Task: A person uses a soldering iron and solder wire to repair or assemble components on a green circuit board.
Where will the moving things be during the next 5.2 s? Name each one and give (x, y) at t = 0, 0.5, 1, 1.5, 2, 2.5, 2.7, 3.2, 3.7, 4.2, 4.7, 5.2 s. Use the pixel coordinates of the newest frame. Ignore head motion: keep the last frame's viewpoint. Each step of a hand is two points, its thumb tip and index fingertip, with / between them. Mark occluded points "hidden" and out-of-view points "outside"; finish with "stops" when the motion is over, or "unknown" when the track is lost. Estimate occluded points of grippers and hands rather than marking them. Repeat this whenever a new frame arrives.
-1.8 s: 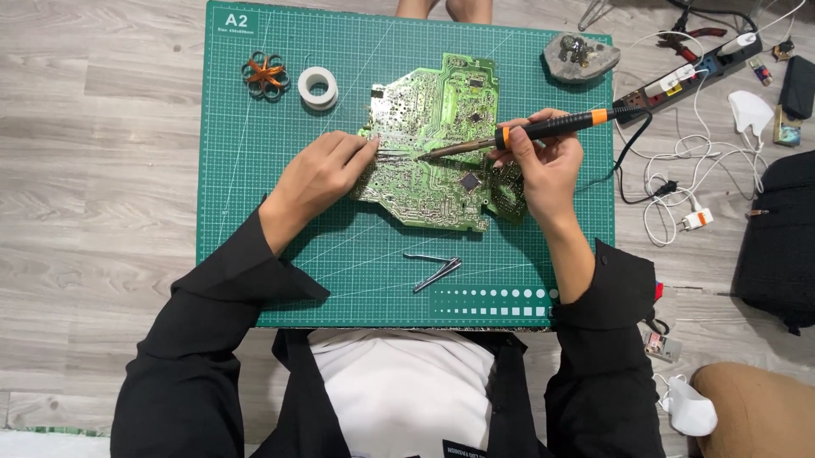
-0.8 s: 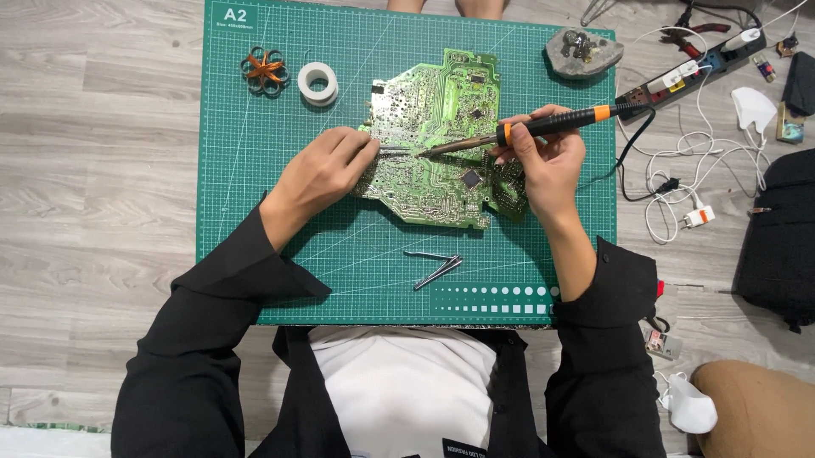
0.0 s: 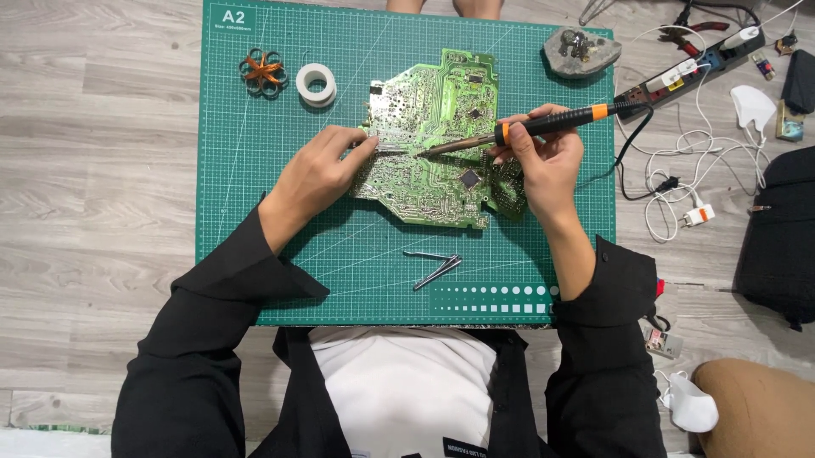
left hand: (362, 142)/(377, 137) (360, 139)/(375, 142) (371, 142)/(375, 143) (376, 142)/(373, 142) (368, 137)/(366, 138) (363, 135)/(360, 138) (359, 133)/(361, 140) (360, 131)/(358, 133) (366, 138)/(364, 142) (368, 134)/(370, 136) stops

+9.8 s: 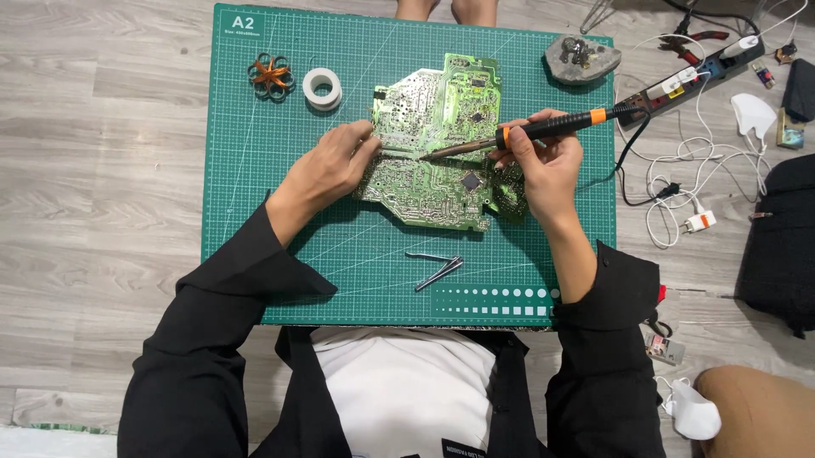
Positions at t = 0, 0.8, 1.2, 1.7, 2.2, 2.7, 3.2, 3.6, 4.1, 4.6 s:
left hand: (376, 141)/(373, 138) (380, 144)/(372, 141) (379, 144)/(372, 143) (381, 147)/(372, 143) (376, 148)/(379, 143) (369, 144)/(383, 150) (376, 147)/(382, 149) (375, 148)/(384, 149) (374, 148)/(389, 147) (375, 148)/(387, 143)

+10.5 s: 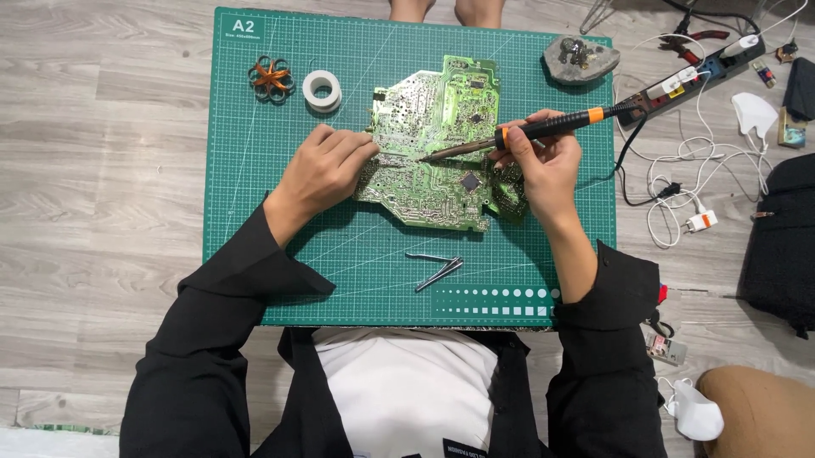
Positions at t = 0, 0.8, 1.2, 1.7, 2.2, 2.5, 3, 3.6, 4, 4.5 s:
left hand: (367, 144)/(375, 144) (373, 150)/(376, 147) (375, 154)/(376, 152) (374, 153)/(378, 150) (377, 153)/(380, 151) (377, 154)/(381, 154) (379, 156)/(382, 153) (380, 157)/(383, 154) (375, 148)/(379, 144) (377, 156)/(382, 152)

